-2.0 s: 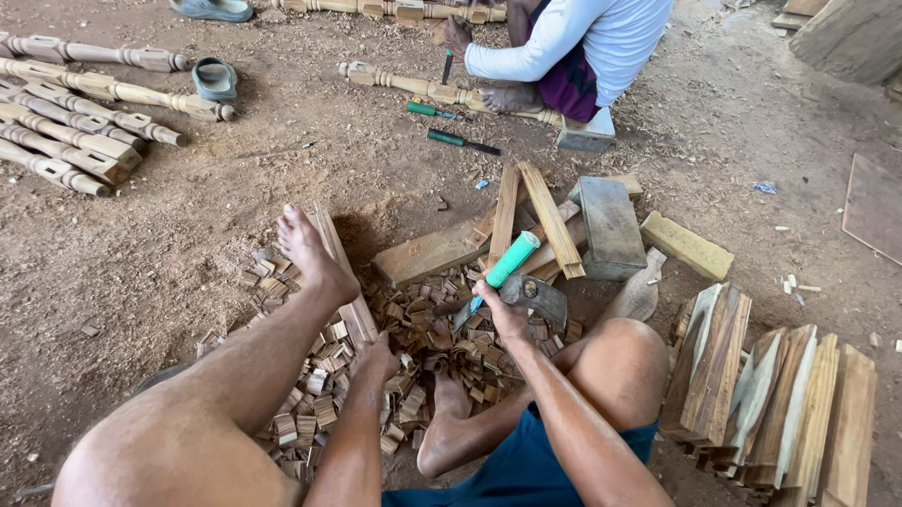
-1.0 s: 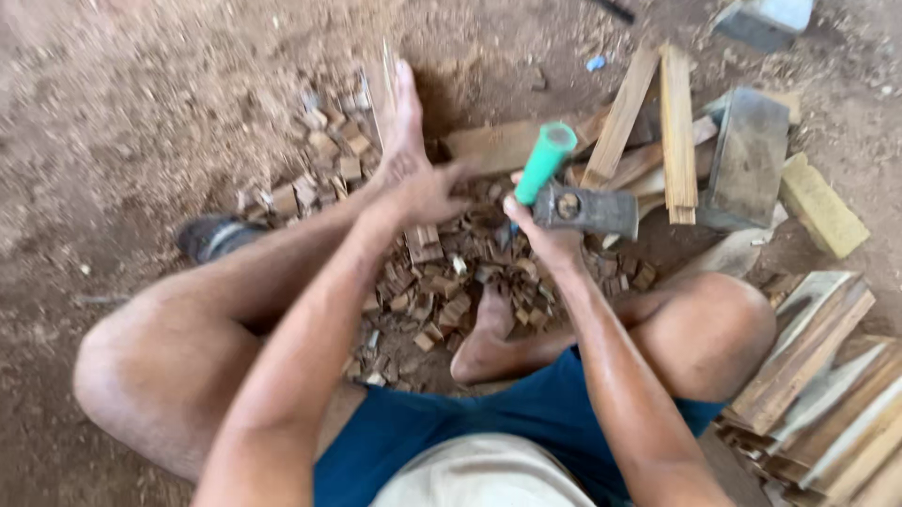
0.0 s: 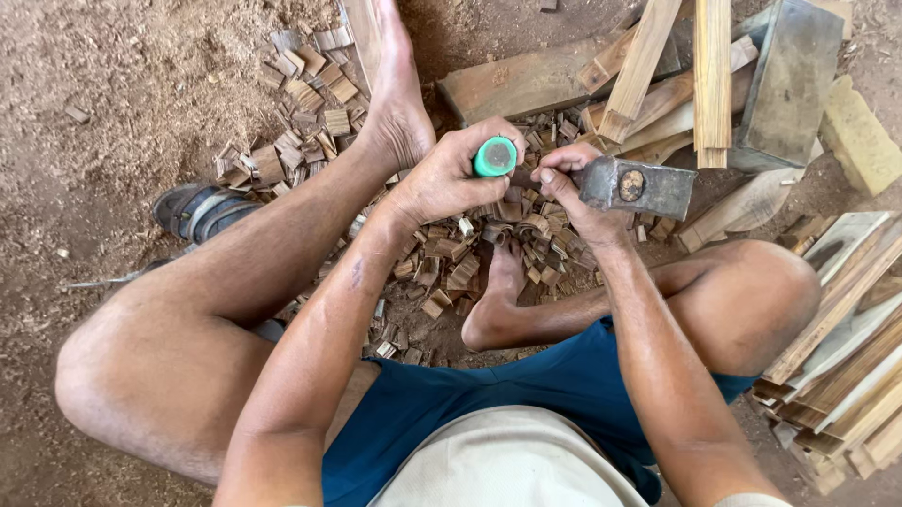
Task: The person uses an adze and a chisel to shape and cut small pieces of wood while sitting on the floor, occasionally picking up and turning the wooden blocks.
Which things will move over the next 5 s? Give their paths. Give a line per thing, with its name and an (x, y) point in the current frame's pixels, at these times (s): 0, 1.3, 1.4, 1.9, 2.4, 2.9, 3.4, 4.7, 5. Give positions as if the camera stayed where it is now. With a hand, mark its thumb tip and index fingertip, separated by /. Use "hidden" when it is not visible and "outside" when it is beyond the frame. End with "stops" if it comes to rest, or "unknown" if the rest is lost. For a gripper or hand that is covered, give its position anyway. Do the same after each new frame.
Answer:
green-handled chisel: (495, 158) (469, 166) (474, 165) (462, 169) (459, 169) (472, 170) (468, 165) (496, 171) (493, 170)
adze with dark handle: (634, 187) (560, 141) (571, 116) (540, 143) (531, 154) (596, 167) (574, 154) (764, 81) (762, 78)
left hand: (506, 185)/(519, 156) (505, 195)/(509, 162) (501, 196)/(504, 165) (496, 201)/(499, 173) (495, 198)/(502, 164) (492, 198)/(493, 172) (500, 196)/(497, 166) (522, 200)/(516, 174) (518, 200)/(516, 170)
right hand: (545, 173)/(548, 164) (553, 163)/(564, 148) (543, 154)/(556, 129) (552, 165)/(553, 147) (557, 157)/(556, 144) (571, 163)/(566, 156) (559, 164)/(562, 166) (662, 79)/(668, 113) (661, 76)/(665, 114)

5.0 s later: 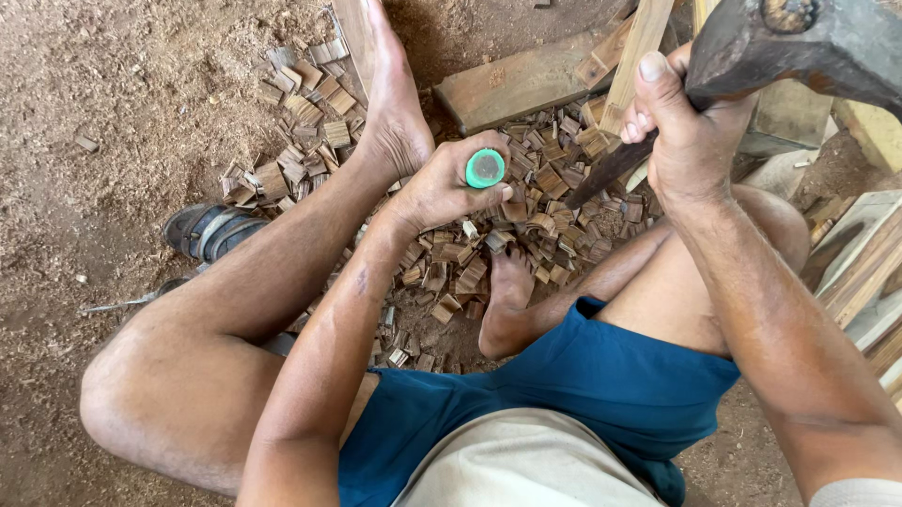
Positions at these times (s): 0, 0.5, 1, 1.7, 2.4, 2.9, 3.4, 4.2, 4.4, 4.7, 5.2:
green-handled chisel: (485, 168) (482, 164) (470, 164) (466, 164) (450, 162) (444, 165) (443, 164) (494, 166) (496, 169) (494, 169) (489, 165)
adze with dark handle: (761, 59) (750, 60) (788, 68) (656, 149) (526, 119) (502, 143) (540, 148) (815, 107) (814, 95) (805, 97) (771, 117)
left hand: (512, 197)/(508, 166) (508, 193)/(506, 160) (496, 195)/(492, 169) (493, 193)/(490, 169) (482, 194)/(490, 145) (480, 193)/(487, 149) (478, 193)/(479, 154) (524, 191)/(514, 165) (523, 197)/(519, 169) (520, 197)/(516, 168) (516, 196)/(513, 165)
right hand: (651, 63)/(660, 102) (623, 78)/(638, 99) (624, 118)/(645, 106) (540, 139)/(551, 128) (535, 159)/(538, 142) (537, 146)/(542, 147) (521, 135)/(522, 132) (721, 96)/(721, 120) (721, 84)/(720, 112) (705, 87)/(711, 117) (651, 110)/(665, 131)

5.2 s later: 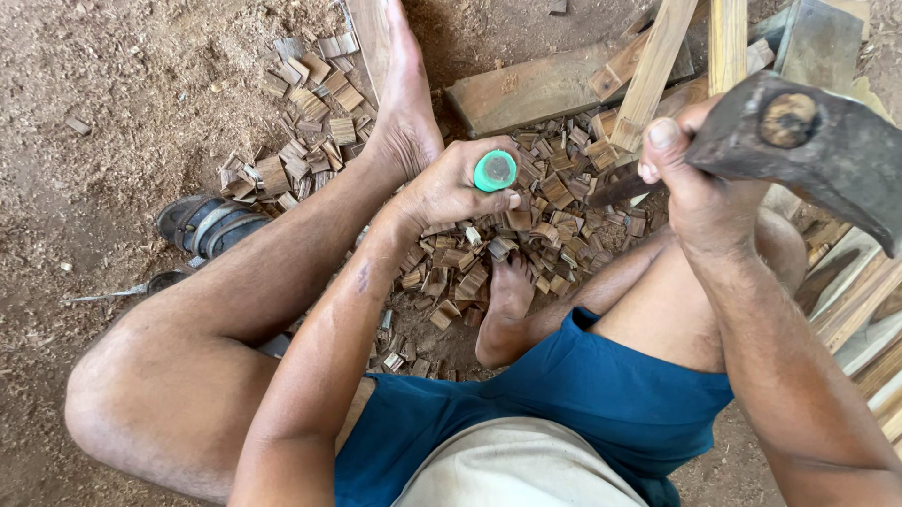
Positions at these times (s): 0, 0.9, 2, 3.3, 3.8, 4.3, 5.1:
green-handled chisel: (495, 172) (490, 178) (480, 178) (478, 159) (499, 178) (501, 180) (494, 170)
adze with dark handle: (782, 141) (681, 178) (768, 134) (709, 126) (729, 89) (713, 110) (688, 113)
left hand: (521, 204)/(518, 173) (512, 208)/(515, 177) (504, 210)/(499, 188) (522, 199)/(511, 174) (527, 209)/(522, 181) (519, 210)/(525, 176) (520, 201)/(520, 173)
right hand: (664, 127)/(675, 148) (573, 153)/(580, 130) (635, 116)/(655, 106) (578, 133)/(614, 109) (594, 121)/(623, 121) (579, 134)/(605, 137) (561, 148)/(594, 127)

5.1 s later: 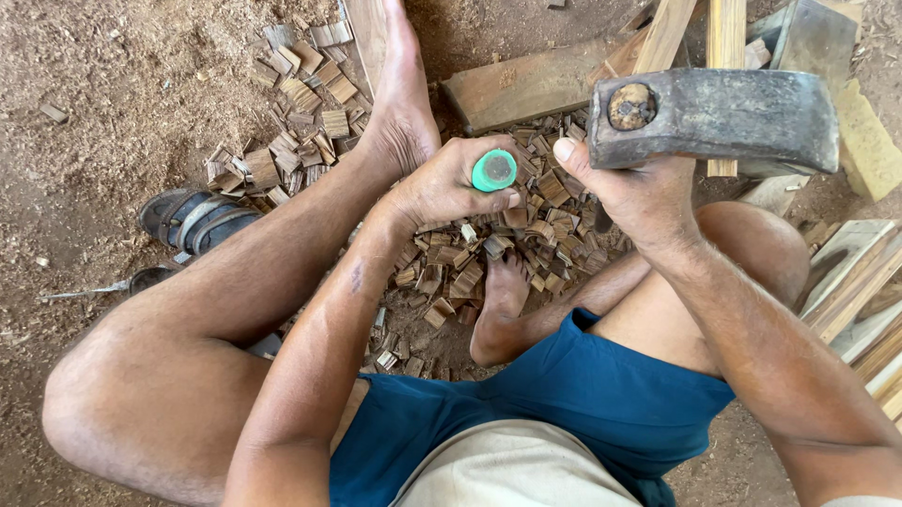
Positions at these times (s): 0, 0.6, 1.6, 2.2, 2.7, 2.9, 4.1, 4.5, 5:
green-handled chisel: (493, 170) (491, 171) (480, 179) (462, 182) (464, 183) (462, 186) (419, 166) (417, 202) (412, 200)
adze with dark handle: (691, 118) (637, 155) (691, 172) (545, 164) (560, 174) (559, 167) (759, 75) (747, 73) (732, 77)
left hand: (520, 202)/(519, 175) (513, 204)/(518, 178) (503, 211)/(499, 188) (495, 216)/(501, 183) (499, 216)/(506, 179) (487, 215)/(503, 177) (457, 193)/(443, 146) (445, 219)/(446, 202) (441, 219)/(441, 204)
right hand: (563, 150)/(596, 130) (536, 171)/(553, 142) (576, 159)/(569, 133) (540, 182)/(533, 151) (536, 179)/(534, 152) (537, 180)/(539, 153) (654, 66)/(680, 71) (653, 68)/(679, 73) (632, 78)/(656, 79)

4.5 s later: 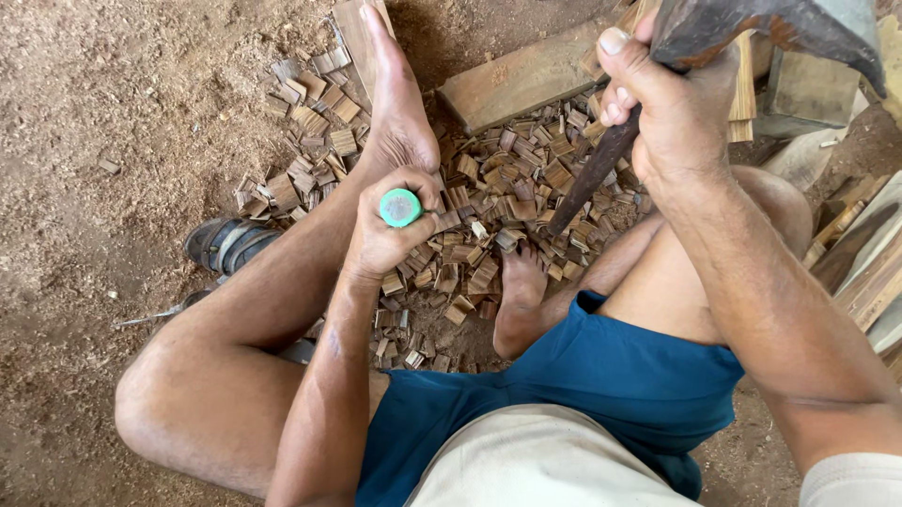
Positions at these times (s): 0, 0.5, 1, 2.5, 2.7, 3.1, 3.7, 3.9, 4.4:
green-handled chisel: (400, 208) (395, 207) (428, 191) (411, 188) (427, 189) (417, 187) (396, 198) (396, 202) (392, 206)
adze with dark handle: (719, 28) (701, 35) (743, 66) (515, 188) (560, 210) (546, 207) (581, 146) (629, 107) (626, 102)
left hand: (431, 221)/(428, 205) (428, 222)/(423, 207) (451, 215)/(453, 193) (456, 209)/(456, 173) (461, 208)/(460, 178) (457, 210)/(454, 169) (440, 217)/(430, 203) (428, 216)/(424, 201) (423, 221)/(421, 205)
right hand: (611, 39)/(644, 40) (590, 54)/(618, 50) (579, 135)/(597, 120) (491, 178)/(495, 152) (484, 187)/(487, 171) (477, 208)/(480, 193) (505, 144)/(523, 119) (520, 131)/(534, 87) (517, 137)/(527, 98)

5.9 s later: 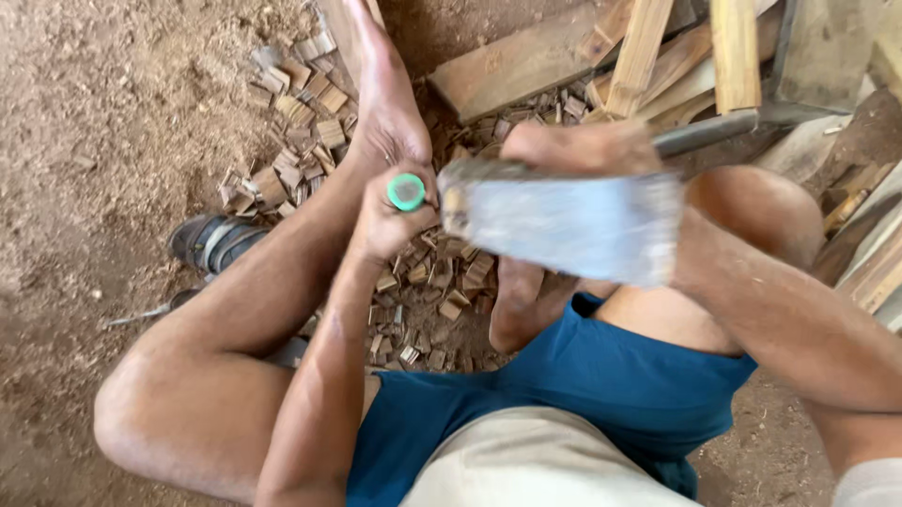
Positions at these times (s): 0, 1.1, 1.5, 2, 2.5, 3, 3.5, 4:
green-handled chisel: (406, 193) (407, 196) (414, 195) (416, 189) (433, 191) (432, 189) hidden hidden
adze with dark handle: (557, 218) (590, 134) (589, 151) (606, 209) (629, 235) (579, 219) (510, 203) (477, 169)
left hand: (441, 218)/(440, 195) (441, 216)/(432, 198) (447, 216)/(444, 191) (467, 213)/(459, 171) (472, 213)/(465, 178) (464, 215)/(466, 183) (469, 220)/(467, 185) (466, 203)/(462, 175)
right hand: (526, 190)/(524, 160) (508, 174)/(513, 130) (501, 176)/(505, 138) (506, 182)/(512, 157) (502, 184)/(512, 171) (501, 191)/(506, 179) (494, 195)/(495, 188) (503, 185)/(500, 184)

